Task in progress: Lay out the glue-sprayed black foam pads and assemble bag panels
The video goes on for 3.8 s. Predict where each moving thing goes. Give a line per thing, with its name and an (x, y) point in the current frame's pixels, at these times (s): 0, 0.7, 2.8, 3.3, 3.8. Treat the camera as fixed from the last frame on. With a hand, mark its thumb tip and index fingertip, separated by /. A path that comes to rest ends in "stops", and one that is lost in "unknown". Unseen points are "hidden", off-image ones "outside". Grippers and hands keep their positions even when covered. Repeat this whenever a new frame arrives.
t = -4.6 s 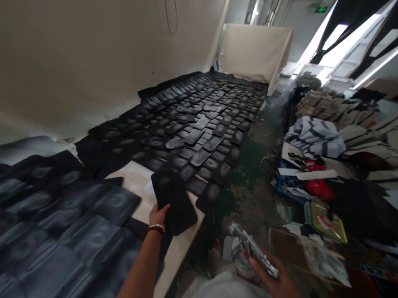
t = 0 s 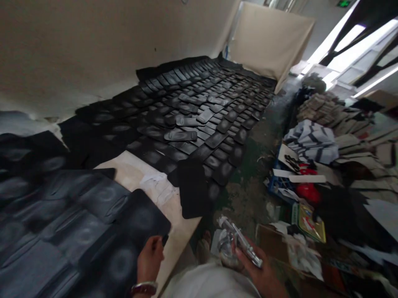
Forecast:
black foam pad: (193, 188) (194, 188) outside outside outside
left hand: (162, 240)/(161, 240) (190, 213)/(188, 218) outside outside (171, 216)/(170, 218)

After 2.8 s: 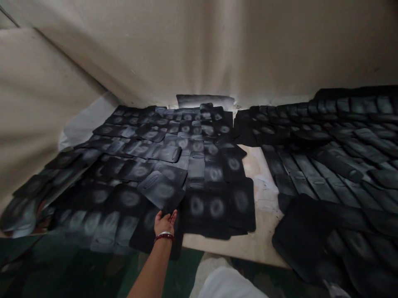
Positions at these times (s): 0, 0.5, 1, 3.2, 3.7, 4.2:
black foam pad: (162, 191) (182, 157) (197, 156) stops
black foam pad: (303, 236) (303, 236) (303, 236) (200, 136) hidden hidden
left hand: (172, 216)/(162, 211) (194, 172)/(187, 169) (278, 221)/(276, 220) (207, 149)/(200, 144) unknown

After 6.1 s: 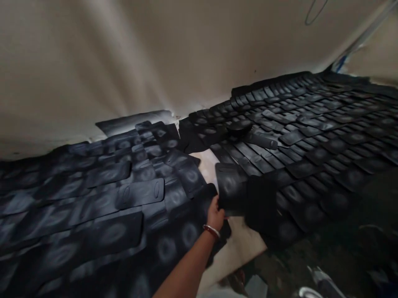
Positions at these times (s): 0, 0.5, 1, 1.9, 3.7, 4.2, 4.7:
silver spray gun: hidden hidden outside outside hidden hidden (299, 266)
black foam pad: (231, 187) (142, 161) hidden hidden (144, 162) stops
black foam pad: (262, 203) (262, 203) (262, 203) (260, 196) (149, 139) hidden hidden
left hand: (226, 212)/(221, 196) (149, 167)/(140, 163) (231, 202)/(230, 202) (256, 215)/(253, 216) (152, 146)/(141, 142) unknown

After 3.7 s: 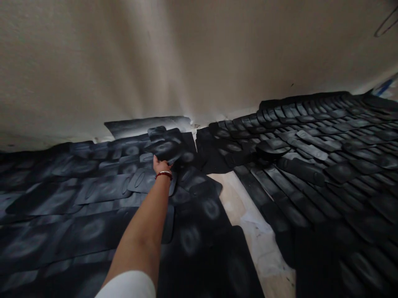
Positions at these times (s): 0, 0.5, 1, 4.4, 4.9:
black foam pad: (165, 151) hidden hidden (140, 157) hidden

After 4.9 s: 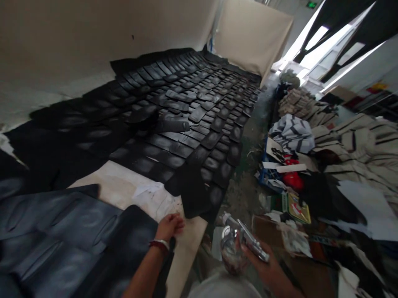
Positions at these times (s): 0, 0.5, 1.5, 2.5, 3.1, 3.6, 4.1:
silver spray gun: (238, 242) (244, 241) (246, 247) (229, 226) (174, 232) (173, 227) (173, 227)
black foam pad: (190, 190) (192, 188) (198, 204) (184, 182) (187, 173) stops
left hand: (178, 216)/(177, 215) (191, 214)/(189, 215) (190, 209)/(188, 209) (187, 203)/(187, 200) (175, 181)/(178, 182) (174, 180)/(174, 180) (169, 175)/(169, 174)
right hand: (245, 246)/(242, 239) (257, 249)/(249, 240) (260, 259)/(252, 248) (243, 243)/(236, 239) (184, 250)/(176, 235) (201, 236)/(188, 212) (182, 184)/(183, 189)

